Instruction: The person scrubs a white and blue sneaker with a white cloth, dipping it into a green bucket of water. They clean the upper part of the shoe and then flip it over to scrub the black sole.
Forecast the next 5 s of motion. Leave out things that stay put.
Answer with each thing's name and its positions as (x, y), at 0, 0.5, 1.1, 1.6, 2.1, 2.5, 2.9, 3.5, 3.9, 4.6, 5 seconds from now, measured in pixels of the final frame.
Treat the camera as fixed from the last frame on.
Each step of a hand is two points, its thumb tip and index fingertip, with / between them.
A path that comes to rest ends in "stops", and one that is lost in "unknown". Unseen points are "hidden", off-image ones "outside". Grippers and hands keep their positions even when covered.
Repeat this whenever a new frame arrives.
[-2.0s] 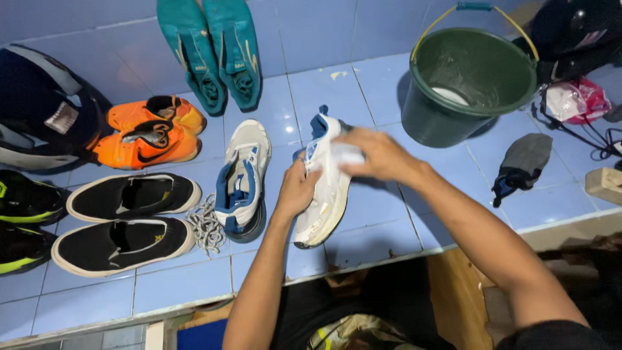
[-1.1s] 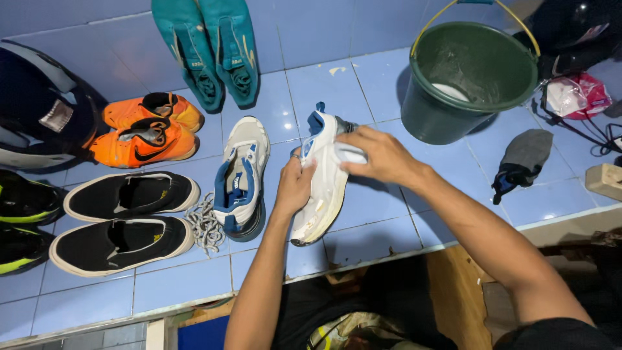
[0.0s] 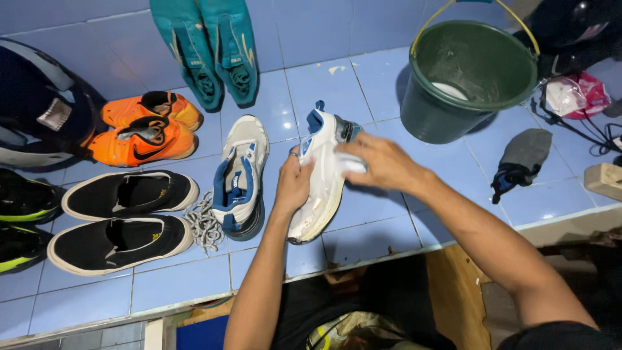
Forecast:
small white scrubbing brush: (350, 163) (350, 158) (341, 172) (339, 147) (333, 141) (326, 160) (324, 144) (318, 168) (325, 145) (331, 163) (342, 152)
left hand: (313, 156)/(309, 142) (312, 157)/(308, 142) (311, 156)/(306, 142) (309, 158)/(307, 143) (303, 156)/(305, 144) (294, 147)/(307, 145) (290, 146)/(312, 144) (291, 147)/(311, 147) (289, 145)/(311, 147) (301, 149)/(303, 144) (307, 151)/(305, 144)
right hand: (346, 175)/(335, 149) (345, 171)/(336, 142) (336, 186)/(325, 158) (332, 162)/(328, 129) (325, 158)/(321, 125) (319, 174)/(311, 147) (316, 158)/(311, 128) (311, 176)/(300, 149) (317, 166)/(309, 136) (324, 181)/(312, 152) (334, 166)/(324, 138)

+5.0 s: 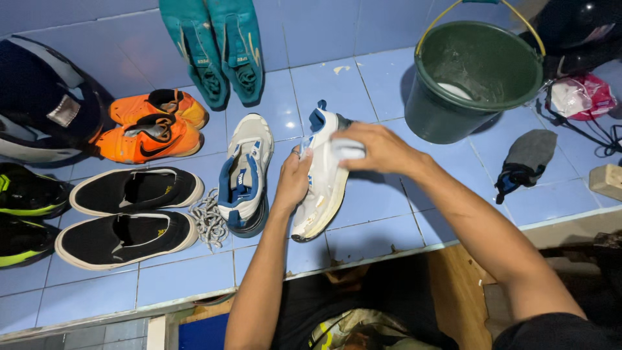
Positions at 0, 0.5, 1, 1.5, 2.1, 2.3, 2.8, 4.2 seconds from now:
small white scrubbing brush: (347, 150) (345, 165) (343, 144) (348, 121) (345, 122) (344, 122) (350, 123) (352, 139)
left hand: (312, 149)/(310, 142) (314, 150)/(310, 142) (316, 152)/(311, 142) (319, 154)/(312, 141) (324, 155)/(311, 142) stops
right hand: (339, 164)/(330, 136) (339, 182)/(327, 152) (340, 161)/(330, 130) (339, 136)/(338, 106) (336, 135)/(334, 105) (335, 135)/(333, 105) (339, 135)/(339, 104) (345, 154)/(335, 128)

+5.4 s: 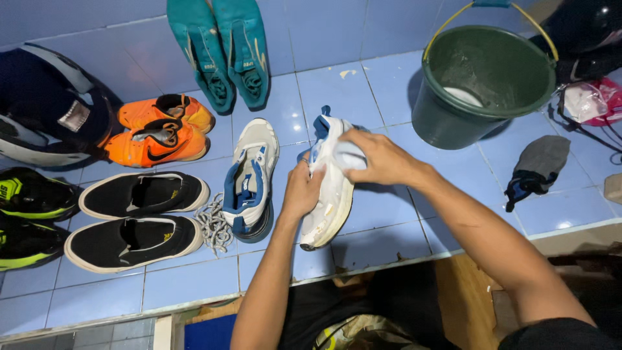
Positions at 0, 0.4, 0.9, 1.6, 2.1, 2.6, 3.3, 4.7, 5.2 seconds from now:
small white scrubbing brush: (350, 157) (347, 106) (347, 109) (346, 137) (350, 146) (357, 125) (361, 153) (357, 161) (349, 167)
right hand: (347, 174)/(338, 140) (343, 118)/(339, 89) (342, 121)/(334, 99) (343, 152)/(330, 122) (346, 158)/(336, 131) (353, 138)/(345, 109) (355, 166)/(345, 137) (347, 173)/(341, 143) (346, 177)/(333, 152)

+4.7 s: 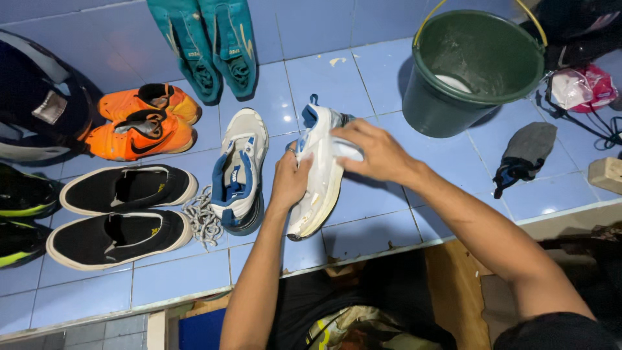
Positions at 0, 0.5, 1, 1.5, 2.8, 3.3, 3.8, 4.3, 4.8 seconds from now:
white and blue sneaker: (318, 173) (317, 173) (316, 173) (317, 174) (316, 172) (315, 172) (316, 173) (318, 171) (330, 169)
small white scrubbing brush: (347, 151) (340, 157) (334, 172) (337, 146) (337, 172) (338, 165) (348, 149) (344, 169) (452, 56)
left hand: (309, 152)/(303, 135) (309, 152)/(307, 138) (309, 151)/(305, 142) (307, 152)/(309, 145) (297, 148)/(308, 150) (293, 146)/(304, 149) (293, 148)/(303, 151) (300, 144)/(309, 145) (318, 146)/(317, 144)
right hand: (338, 163)/(331, 133) (336, 167)/(323, 142) (329, 188)/(311, 161) (334, 159)/(322, 130) (334, 189)/(315, 162) (336, 178)/(322, 150) (345, 160)/(334, 133) (342, 181)/(326, 155) (439, 67)/(449, 29)

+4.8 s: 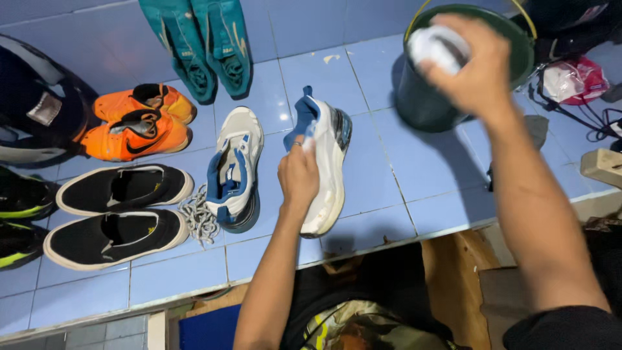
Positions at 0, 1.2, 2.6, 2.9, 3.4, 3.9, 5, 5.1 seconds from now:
white and blue sneaker: (322, 165) (349, 166) (338, 163) (335, 165) stops
small white scrubbing brush: (437, 50) hidden (372, 158) (374, 152) (374, 144) (355, 149) (349, 142) (340, 144)
left hand: (309, 143)/(308, 140) (339, 172)/(331, 172) (342, 163)/(324, 147) (347, 171)/(340, 154) (330, 131)/(337, 145) (323, 128)/(338, 139) (315, 127)/(336, 138) (316, 128)/(336, 139)
right hand: (426, 61)/(434, 23) (431, 101)/(423, 88) (372, 175)/(362, 149) (372, 169)/(365, 139) (368, 152)/(372, 125) (348, 157)/(349, 130) (342, 151)/(342, 122) (334, 154)/(335, 125)

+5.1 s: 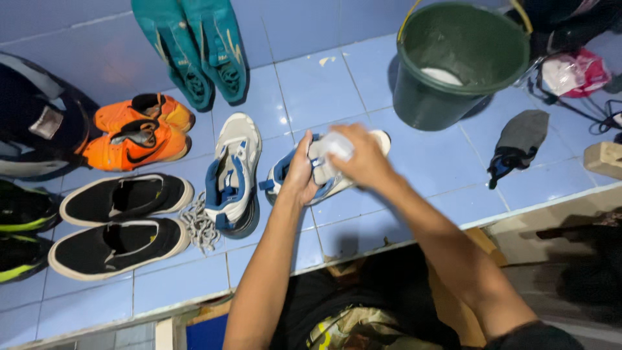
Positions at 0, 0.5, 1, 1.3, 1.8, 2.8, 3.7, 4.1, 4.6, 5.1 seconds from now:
small white scrubbing brush: (336, 147) (337, 150) (363, 152) (362, 160) (370, 157) (357, 152) (335, 161) (344, 145) (341, 145) (339, 141)
left hand: (312, 131)/(333, 141) (307, 131)/(333, 142) (308, 127)/(335, 139) (310, 130)/(332, 140) (310, 132)/(332, 142) (308, 135)/(330, 146) (308, 135)/(330, 142) (309, 133)/(332, 140) (294, 132)/(329, 138) (305, 136)/(328, 140)
right hand: (331, 156)/(331, 128) (331, 160)/(330, 131) (353, 161)/(354, 134) (352, 168)/(354, 140) (359, 166)/(363, 138) (349, 161)/(349, 133) (326, 172)/(326, 142) (335, 155)/(335, 126) (332, 155)/(332, 126) (329, 152)/(327, 123)

